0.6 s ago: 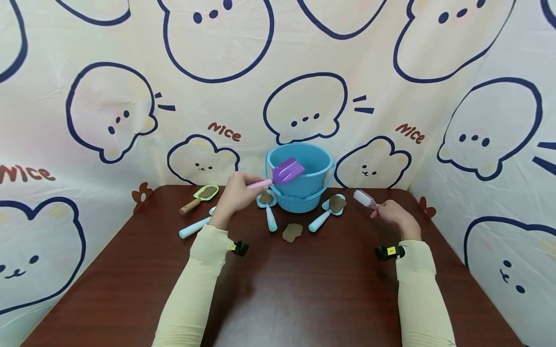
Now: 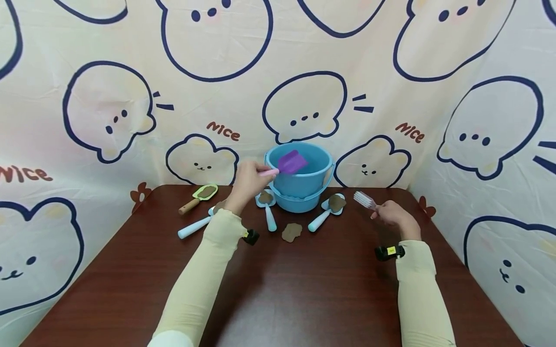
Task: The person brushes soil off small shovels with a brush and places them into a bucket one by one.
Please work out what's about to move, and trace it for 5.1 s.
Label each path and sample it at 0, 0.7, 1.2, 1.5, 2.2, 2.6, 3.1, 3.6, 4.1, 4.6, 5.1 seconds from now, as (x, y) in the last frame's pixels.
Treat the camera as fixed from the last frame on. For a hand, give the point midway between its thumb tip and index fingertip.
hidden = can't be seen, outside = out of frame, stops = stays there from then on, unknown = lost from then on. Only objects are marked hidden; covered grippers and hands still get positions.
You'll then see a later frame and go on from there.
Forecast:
left hand: (270, 172) (275, 163) (279, 164) (279, 164) (282, 164) (283, 163) (283, 163) (279, 162) (282, 196) (305, 223) (312, 230)

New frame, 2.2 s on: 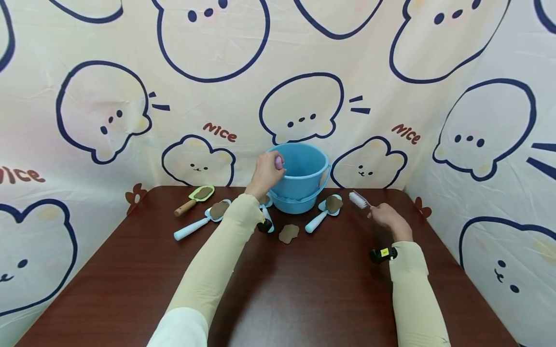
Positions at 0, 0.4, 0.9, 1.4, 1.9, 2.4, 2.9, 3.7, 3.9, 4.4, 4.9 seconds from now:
pink brush with white bristles: (363, 202) (363, 203) (363, 204) (362, 204) (362, 204) (361, 205) (361, 206) (361, 207) (361, 206) (359, 206) (348, 207)
light blue shovel with pointed blade: (325, 213) (325, 213) (325, 213) (325, 213) (325, 213) (325, 213) (325, 214) (316, 217) (316, 216) (312, 220) (299, 220)
flat brown soil patch: (334, 203) (334, 203) (334, 203) (334, 203) (334, 203) (334, 203) (334, 203) (329, 212) (329, 212) (326, 221) (315, 221)
left hand: (279, 165) (280, 163) (280, 164) (276, 163) (279, 197) (302, 224) (309, 231) (297, 227) (297, 225) (293, 221) (279, 219)
right hand: (366, 213) (366, 213) (366, 214) (365, 215) (365, 215) (364, 216) (363, 216) (364, 216) (364, 216) (363, 215) (352, 214)

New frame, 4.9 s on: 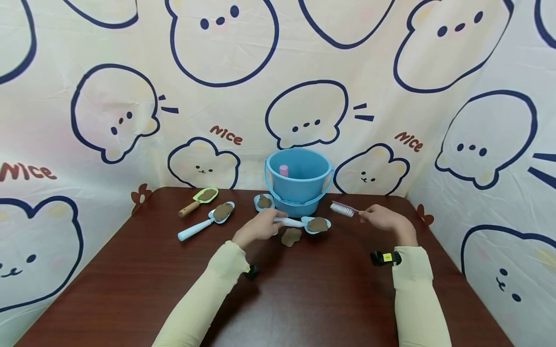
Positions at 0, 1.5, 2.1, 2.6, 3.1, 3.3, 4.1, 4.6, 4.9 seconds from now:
pink brush with white bristles: (351, 211) (314, 220) (311, 220) (301, 216) (297, 216) (298, 216) (306, 214) (295, 211) (292, 215)
light blue shovel with pointed blade: (302, 224) (291, 222) (292, 222) (285, 214) (280, 212) stops
flat brown soil patch: (318, 225) (307, 226) (307, 228) (304, 213) (301, 212) (300, 211) (293, 211) (295, 215) (300, 210)
left hand: (282, 222) (274, 219) (273, 220) (270, 213) (265, 209) stops
right hand: (355, 219) (318, 227) (316, 227) (305, 224) (302, 233) (305, 235) (311, 229) (299, 224) (292, 230)

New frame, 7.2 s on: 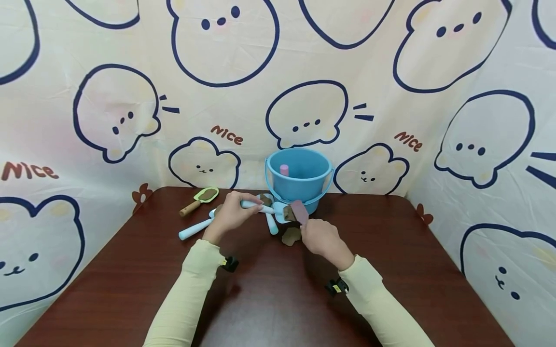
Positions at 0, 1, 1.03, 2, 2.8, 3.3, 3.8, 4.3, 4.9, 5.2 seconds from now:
pink brush with white bristles: (301, 216) (292, 219) (292, 219) (300, 218) (285, 217) (290, 221) (292, 222) (301, 222) (304, 219) (292, 219)
right hand: (301, 235) (291, 238) (291, 238) (299, 239) (284, 235) (287, 241) (290, 242) (296, 242) (301, 235) (291, 235)

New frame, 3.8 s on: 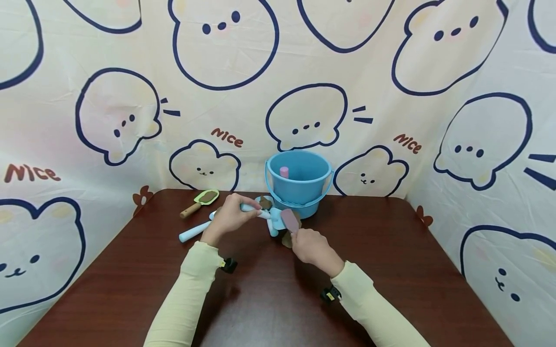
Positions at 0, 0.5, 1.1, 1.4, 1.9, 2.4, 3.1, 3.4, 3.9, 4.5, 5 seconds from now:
pink brush with white bristles: (292, 224) (300, 224) (304, 221) (291, 221) (287, 221) (292, 220) (301, 223) (302, 226) (295, 232) (288, 233) (288, 230)
light blue shovel with pointed blade: (270, 215) (266, 215) (264, 212) (269, 214) (270, 214) (268, 214) (262, 214) (262, 211) (262, 206) (263, 207) (270, 208)
flat brown soil patch: (298, 221) hidden hidden hidden (311, 225) stops
left hand: (256, 211) (252, 209) (248, 209) (253, 210) (256, 210) (253, 209) (246, 209) (244, 207) (243, 203) (244, 203) (252, 205)
right hand: (290, 244) (296, 244) (301, 237) (290, 236) (284, 240) (289, 239) (299, 242) (302, 243) (293, 242) (289, 246) (282, 239)

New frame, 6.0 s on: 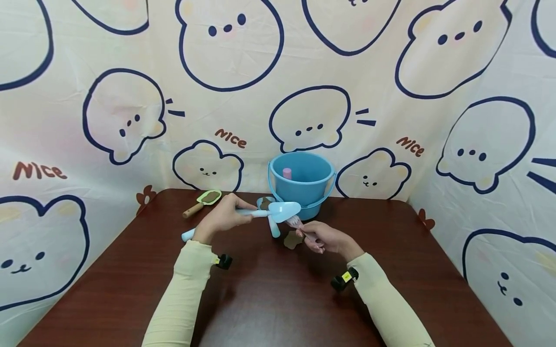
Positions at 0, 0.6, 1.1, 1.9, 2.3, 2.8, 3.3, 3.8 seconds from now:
pink brush with white bristles: (301, 228) (309, 220) (301, 228) (294, 235) (295, 235) (306, 228) (307, 225) (291, 235)
right hand: (294, 234) (304, 227) (295, 234) (287, 239) (291, 240) (298, 232) (300, 230) (288, 242)

